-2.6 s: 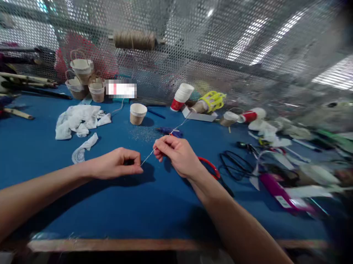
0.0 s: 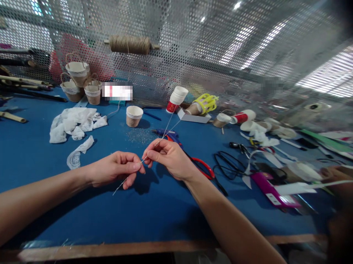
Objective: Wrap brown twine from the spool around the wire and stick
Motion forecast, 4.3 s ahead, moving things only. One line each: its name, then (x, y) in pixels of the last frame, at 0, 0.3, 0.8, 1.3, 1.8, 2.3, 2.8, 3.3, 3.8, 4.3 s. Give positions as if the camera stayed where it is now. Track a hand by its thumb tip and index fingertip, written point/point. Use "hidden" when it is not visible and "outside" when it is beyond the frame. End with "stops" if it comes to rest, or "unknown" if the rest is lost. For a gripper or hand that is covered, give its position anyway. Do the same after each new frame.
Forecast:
thin silver wire strands: (147, 157) (147, 157) (150, 153) (151, 148) (149, 139) (166, 131) (157, 138) (151, 139) (149, 135) (149, 134)
left hand: (143, 164)/(143, 173) (142, 165)/(142, 174) (145, 165)/(142, 172) (151, 154)/(145, 162) (152, 142)/(148, 149) (149, 134)/(145, 133) (150, 143)/(145, 149) (140, 140)/(142, 144) (147, 141)/(138, 144) (143, 141)/(138, 142)
right hand: (145, 152)/(147, 154) (145, 151)/(147, 153) (152, 141)/(150, 145) (149, 143)/(148, 145) (156, 140)/(155, 133) (177, 124)/(174, 128) (154, 134)/(157, 136) (148, 137)/(151, 138) (147, 131)/(148, 136) (147, 129)/(148, 134)

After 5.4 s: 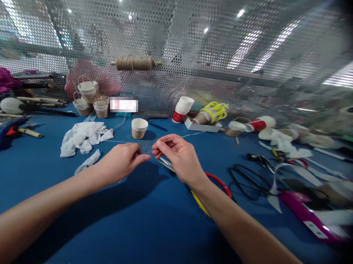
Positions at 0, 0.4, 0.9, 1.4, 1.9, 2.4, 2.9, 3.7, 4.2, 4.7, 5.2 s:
thin silver wire strands: (153, 146) (152, 152) (151, 153) (150, 154) (151, 153) (153, 153) (152, 154) (151, 154) (150, 154) (151, 152) (152, 156)
left hand: (149, 156)/(142, 160) (150, 154)/(148, 155) (148, 152)/(147, 158) (145, 159)/(142, 162) (152, 163)/(142, 165) (147, 153)/(147, 159) (149, 158)/(142, 163) (147, 160)/(140, 163) (152, 161)/(141, 162) (147, 162)/(143, 160) (154, 166)/(142, 166)
right hand: (157, 141)/(158, 142) (153, 146)/(155, 148) (153, 147)/(155, 149) (150, 149)/(152, 153) (150, 150)/(151, 153) (154, 146)/(156, 151) (152, 145)/(154, 150) (151, 147)/(153, 152) (149, 149)/(154, 149) (152, 147)/(158, 147) (152, 150)/(158, 149)

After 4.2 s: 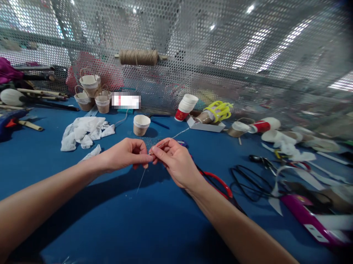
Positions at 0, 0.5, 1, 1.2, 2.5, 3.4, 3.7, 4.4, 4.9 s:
thin silver wire strands: (153, 151) (154, 149) (155, 154) (156, 148) (156, 152) (157, 146) (159, 147) stops
left hand: (154, 159)/(144, 159) (150, 159)/(145, 158) (156, 164)/(144, 163) (145, 153)/(142, 157) (157, 160)/(147, 166) (149, 157)/(143, 159) (152, 156)/(154, 159) (152, 151)/(154, 160) (151, 156)/(147, 168)
right hand: (152, 146)/(157, 146) (156, 144)/(161, 144) (156, 147)/(162, 146) (154, 146)/(160, 146) (157, 146)/(163, 144) (158, 143)/(163, 144) (165, 138)/(169, 140) (164, 139)/(168, 140) (164, 141)/(169, 141)

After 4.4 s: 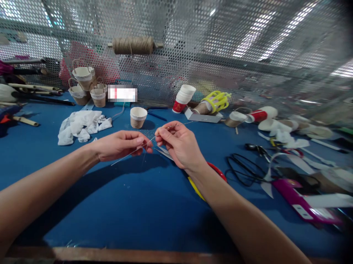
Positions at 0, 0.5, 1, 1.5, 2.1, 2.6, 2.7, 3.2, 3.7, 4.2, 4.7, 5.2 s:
thin silver wire strands: (156, 136) (155, 136) (155, 137) (157, 135) (160, 135) (161, 133) (160, 133) (162, 130) (160, 133) (166, 129) (165, 127) (170, 133)
left hand: (148, 140)/(151, 149) (146, 145)/(144, 157) (146, 147)/(147, 156) (145, 148)/(138, 150) (151, 152)/(142, 156) (139, 144)/(144, 153) (140, 146)/(143, 155) (147, 142)/(143, 151) (145, 149)/(136, 150) (144, 145)/(147, 153) (140, 143)/(135, 147) (132, 148)/(134, 157)
right hand: (159, 128)/(164, 129) (159, 130)/(164, 130) (158, 130)/(163, 131) (158, 129)/(163, 130) (160, 128)/(166, 129) (163, 126)/(168, 128) (162, 127)/(167, 128) (162, 125)/(168, 126) (160, 127)/(164, 127) (168, 123)/(174, 124) (164, 123)/(170, 124) (167, 131)/(175, 131)

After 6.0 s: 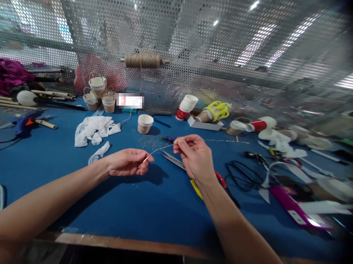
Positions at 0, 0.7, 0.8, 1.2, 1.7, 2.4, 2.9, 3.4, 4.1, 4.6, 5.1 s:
thin silver wire strands: (181, 142) (181, 143) (181, 142) (182, 145) (186, 141) (185, 141) (185, 141) (186, 141) (189, 140) stops
left hand: (148, 155)/(152, 161) (149, 149)/(148, 162) (149, 154)/(149, 162) (148, 159)/(141, 162) (150, 156)/(145, 158) (151, 155)/(146, 165) (148, 148)/(147, 161) (150, 161)/(149, 169) (146, 148)/(149, 155) (153, 161)/(144, 167) (148, 154)/(145, 158)
right hand: (177, 140)/(183, 140) (175, 140)/(179, 141) (176, 140)/(180, 141) (171, 143)/(175, 143) (178, 139)/(183, 140) (179, 140)/(184, 140) (178, 140)/(183, 140) (179, 139)/(186, 139) (182, 137)/(189, 137) (180, 138)/(185, 139) (181, 137)/(186, 138)

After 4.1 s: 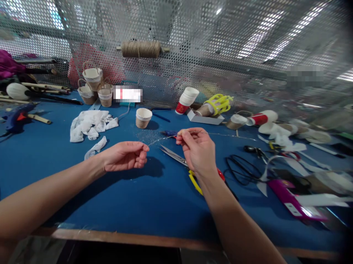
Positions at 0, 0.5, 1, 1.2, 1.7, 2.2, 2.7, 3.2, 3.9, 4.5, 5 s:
left hand: (144, 142)/(147, 150) (151, 156)/(142, 162) (146, 149)/(143, 153) (140, 147)/(138, 150) (146, 148)/(147, 156) (139, 146)/(136, 150) (140, 144)/(138, 149) (145, 148)/(141, 155) (140, 146)/(139, 148) (144, 147)/(144, 154) (148, 158)/(141, 161)
right hand: (182, 130)/(189, 131) (180, 132)/(184, 133) (181, 131)/(186, 132) (178, 132)/(182, 134) (181, 131)/(187, 131) (174, 133)/(179, 134) (177, 132)/(183, 133) (181, 130)/(189, 131) (180, 130)/(185, 131) (182, 129)/(188, 131) (179, 131)/(185, 132)

